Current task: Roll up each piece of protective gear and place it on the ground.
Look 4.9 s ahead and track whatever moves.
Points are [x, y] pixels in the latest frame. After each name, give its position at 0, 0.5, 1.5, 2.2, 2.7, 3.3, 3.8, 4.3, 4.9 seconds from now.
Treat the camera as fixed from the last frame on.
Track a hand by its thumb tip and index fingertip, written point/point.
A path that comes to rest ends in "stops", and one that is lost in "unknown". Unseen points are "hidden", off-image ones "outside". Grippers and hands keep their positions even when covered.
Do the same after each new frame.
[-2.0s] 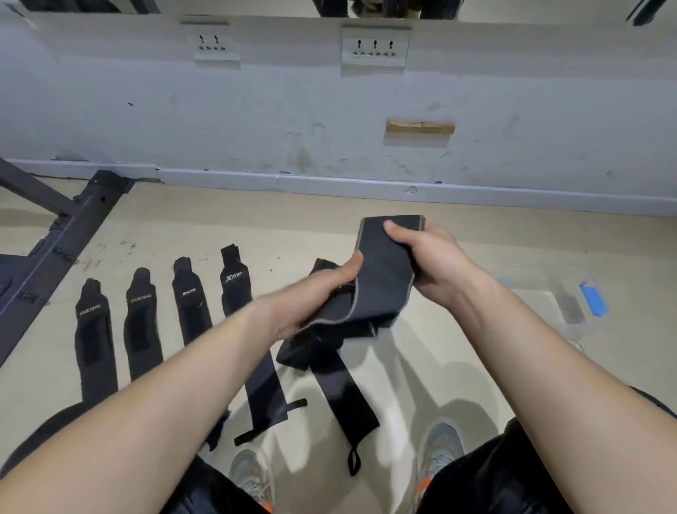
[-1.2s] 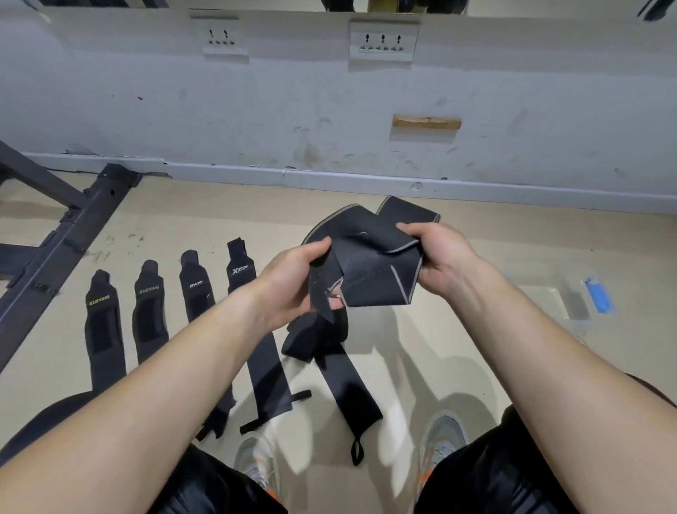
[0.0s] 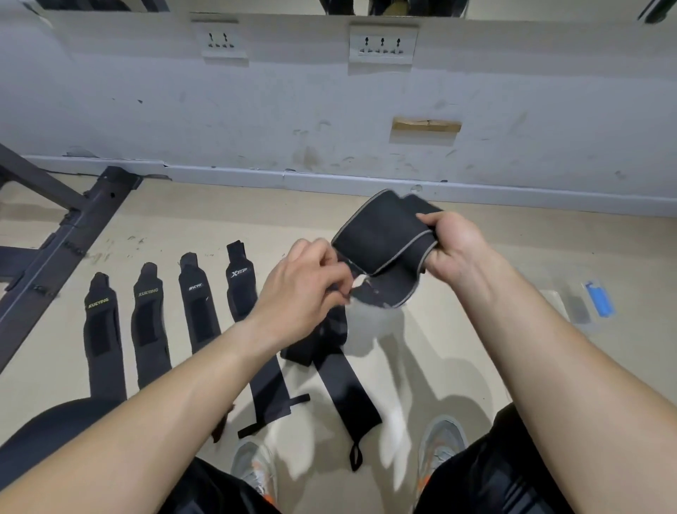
black wrist wrap with grey edging: [387, 244] [377, 250] [320, 286] [340, 264] [334, 278] [340, 279] [232, 325] [265, 319] [276, 286]
left hand: [350, 296]/[343, 293] [328, 267]/[308, 252] [317, 252]/[328, 261] [297, 215]/[322, 236] [302, 229]/[317, 231] [315, 237]/[334, 236] [177, 309]/[176, 300] [269, 406]/[270, 400] [277, 310]/[284, 312]
right hand: [410, 227]/[403, 222] [377, 245]/[375, 235] [363, 248]/[352, 246] [343, 232]/[338, 231] [345, 230]/[345, 226] [345, 231]/[347, 231] [187, 286]/[181, 290] [230, 225]/[237, 230] [281, 248]/[287, 246]

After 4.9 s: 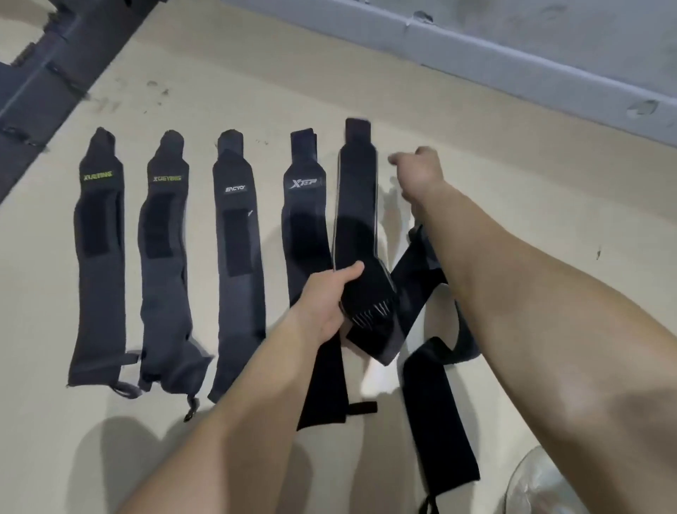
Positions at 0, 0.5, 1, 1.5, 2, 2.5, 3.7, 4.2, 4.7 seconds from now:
black wrist wrap with grey edging: [358, 223] [364, 252] [363, 264] [374, 267] [426, 273] stops
black wrist wrap with white and yellow label: [434, 376] [434, 376] [430, 348] [461, 336] [506, 354] [523, 362] [528, 447] [579, 457] [606, 419]
black wrist wrap with olive lettering: [407, 291] [407, 291] [407, 291] [460, 281] [523, 355] [494, 369] [486, 367] [509, 388] outside
left hand: [361, 272]/[370, 275] [362, 309]/[352, 295] [346, 345]/[331, 323] [342, 356]/[330, 325] [511, 373]/[470, 364] [428, 366]/[429, 373] [471, 276]/[469, 266] [468, 298]/[474, 280] outside
right hand: [389, 163]/[398, 161] [476, 300]/[510, 299] [441, 313]/[427, 325] [488, 310]/[480, 314] [561, 333]/[541, 334] [575, 343]/[573, 346] [515, 402]/[513, 397] [584, 445]/[575, 427] outside

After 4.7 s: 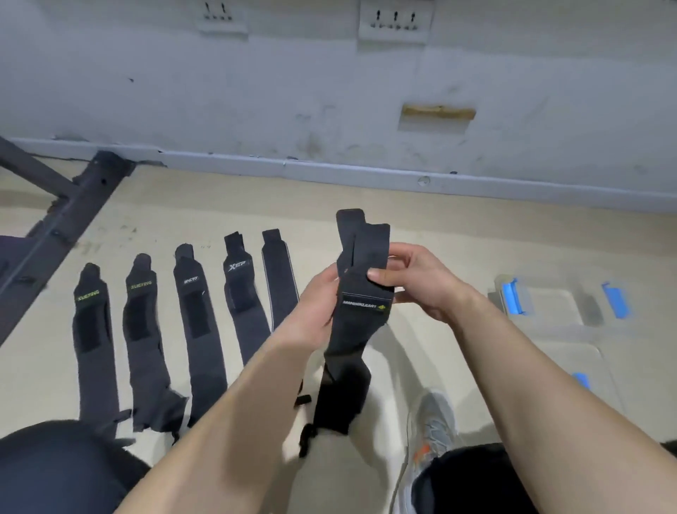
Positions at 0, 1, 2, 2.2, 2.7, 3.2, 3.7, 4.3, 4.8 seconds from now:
black wrist wrap with white and yellow label: [358, 318] [357, 285] [358, 262] [353, 264] [341, 269] [366, 265] [354, 264] [370, 272] [352, 266]
black wrist wrap with olive lettering: [344, 366] [337, 325] [348, 293] [344, 295] [336, 300] [336, 303] [352, 264] [334, 235] [350, 270]
left hand: [360, 269]/[373, 263] [344, 206]/[359, 196] [358, 211]/[357, 192] [352, 213]/[349, 196] [325, 200]/[335, 200] [341, 183]/[378, 215] [328, 220]/[337, 222] [390, 235]/[373, 238] [340, 236]/[343, 242]
right hand: [368, 276]/[360, 260] [358, 195]/[368, 192] [352, 188]/[365, 185] [349, 187]/[379, 178] [341, 202]/[342, 205] [378, 192]/[364, 201] [358, 227]/[348, 241] [378, 214]/[370, 223] [345, 253]/[346, 262]

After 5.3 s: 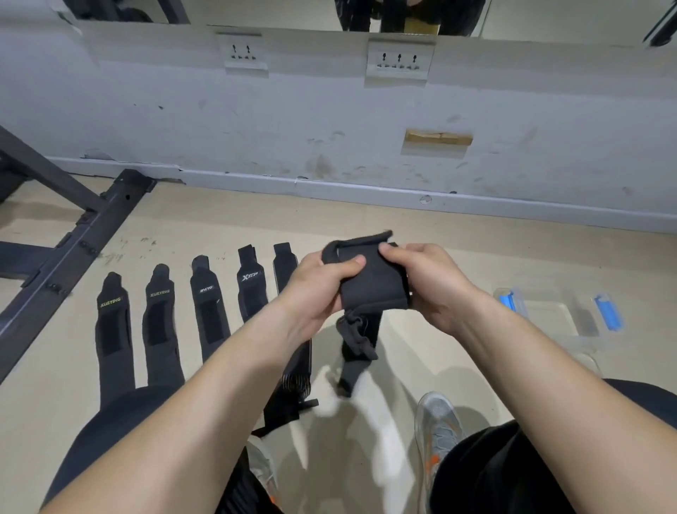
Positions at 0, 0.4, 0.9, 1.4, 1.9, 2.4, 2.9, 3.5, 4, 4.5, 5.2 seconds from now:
black wrist wrap with white and yellow label: [372, 281] [378, 293] [362, 320] [363, 329] [352, 334] [345, 276] [363, 318] [375, 283] [400, 285] [397, 287] [404, 298]
black wrist wrap with olive lettering: [366, 302] [373, 309] [359, 330] [355, 372] [341, 363] [340, 296] [354, 318] [375, 286] [400, 287] [397, 289] [404, 300]
left hand: [364, 265]/[369, 258] [370, 272]/[368, 274] [367, 357]/[367, 343] [361, 394]/[357, 401] [329, 352]/[326, 358] [333, 258]/[325, 254] [359, 229]/[349, 227] [362, 216]/[352, 222] [351, 238]/[358, 207] [339, 243]/[347, 239] [351, 245]/[346, 250]
right hand: [377, 247]/[375, 263] [383, 265]/[387, 274] [381, 332]/[393, 325] [338, 330]/[321, 328] [333, 312]/[333, 312] [356, 235]/[348, 245] [394, 216]/[380, 243] [386, 228]/[373, 223] [387, 234]/[375, 242] [385, 230]/[383, 240] [369, 246]/[383, 240]

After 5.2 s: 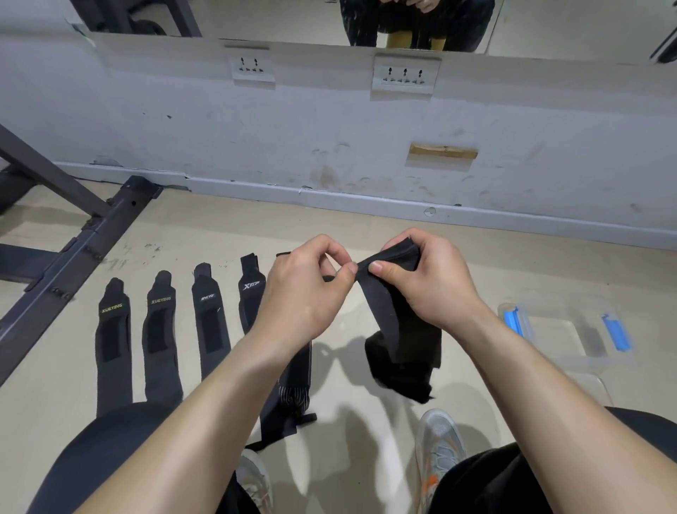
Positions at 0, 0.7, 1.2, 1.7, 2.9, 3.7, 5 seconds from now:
black wrist wrap with white and yellow label: [404, 318] [373, 329] [365, 325] [364, 328] [361, 329] [372, 322] [367, 325]
black wrist wrap with olive lettering: [404, 320] [373, 331] [365, 327] [364, 330] [361, 331] [372, 324] [367, 327]
left hand: [351, 262]/[346, 267] [359, 269]/[360, 260] [359, 268]/[356, 258] [352, 243]/[354, 260] [365, 248]/[371, 264] [368, 248]/[368, 264] [354, 245]/[349, 259]
right hand: [370, 263]/[384, 257] [370, 250]/[372, 253] [356, 267]/[360, 260] [362, 262]/[364, 254] [368, 256]/[364, 248] [367, 258]/[364, 256] [362, 255]/[366, 249]

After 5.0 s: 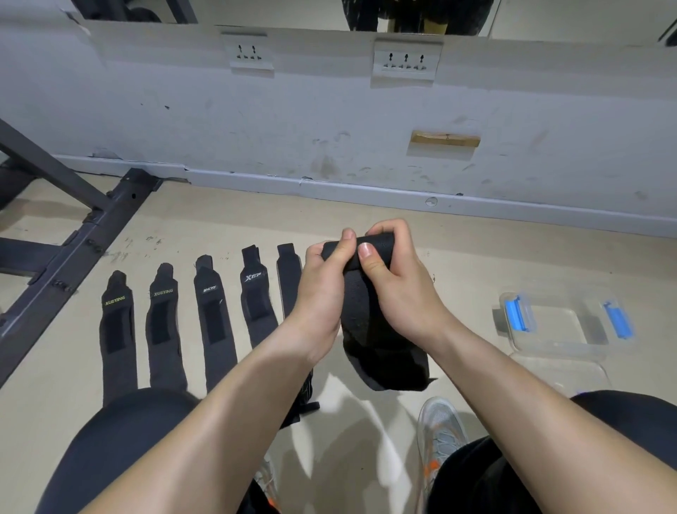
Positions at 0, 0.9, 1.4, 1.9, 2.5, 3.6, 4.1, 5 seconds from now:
black wrist wrap with white and yellow label: [368, 313] [365, 304] [359, 293] [369, 305] [354, 311] [361, 308] [367, 303] [332, 284]
black wrist wrap with olive lettering: [368, 315] [365, 306] [359, 295] [369, 308] [354, 314] [361, 310] [367, 305] [332, 286]
left hand: [355, 233]/[350, 247] [364, 233]/[361, 241] [356, 240]/[345, 224] [369, 242]/[351, 231] [352, 229]/[350, 248] [355, 230]/[367, 250] [366, 234]/[355, 241] [296, 221]/[299, 237]
right hand: [363, 243]/[367, 237] [374, 236]/[370, 232] [371, 218]/[360, 239] [381, 228]/[370, 239] [364, 251]/[361, 241] [362, 245]/[363, 248] [363, 235]/[361, 234] [358, 283]/[357, 284]

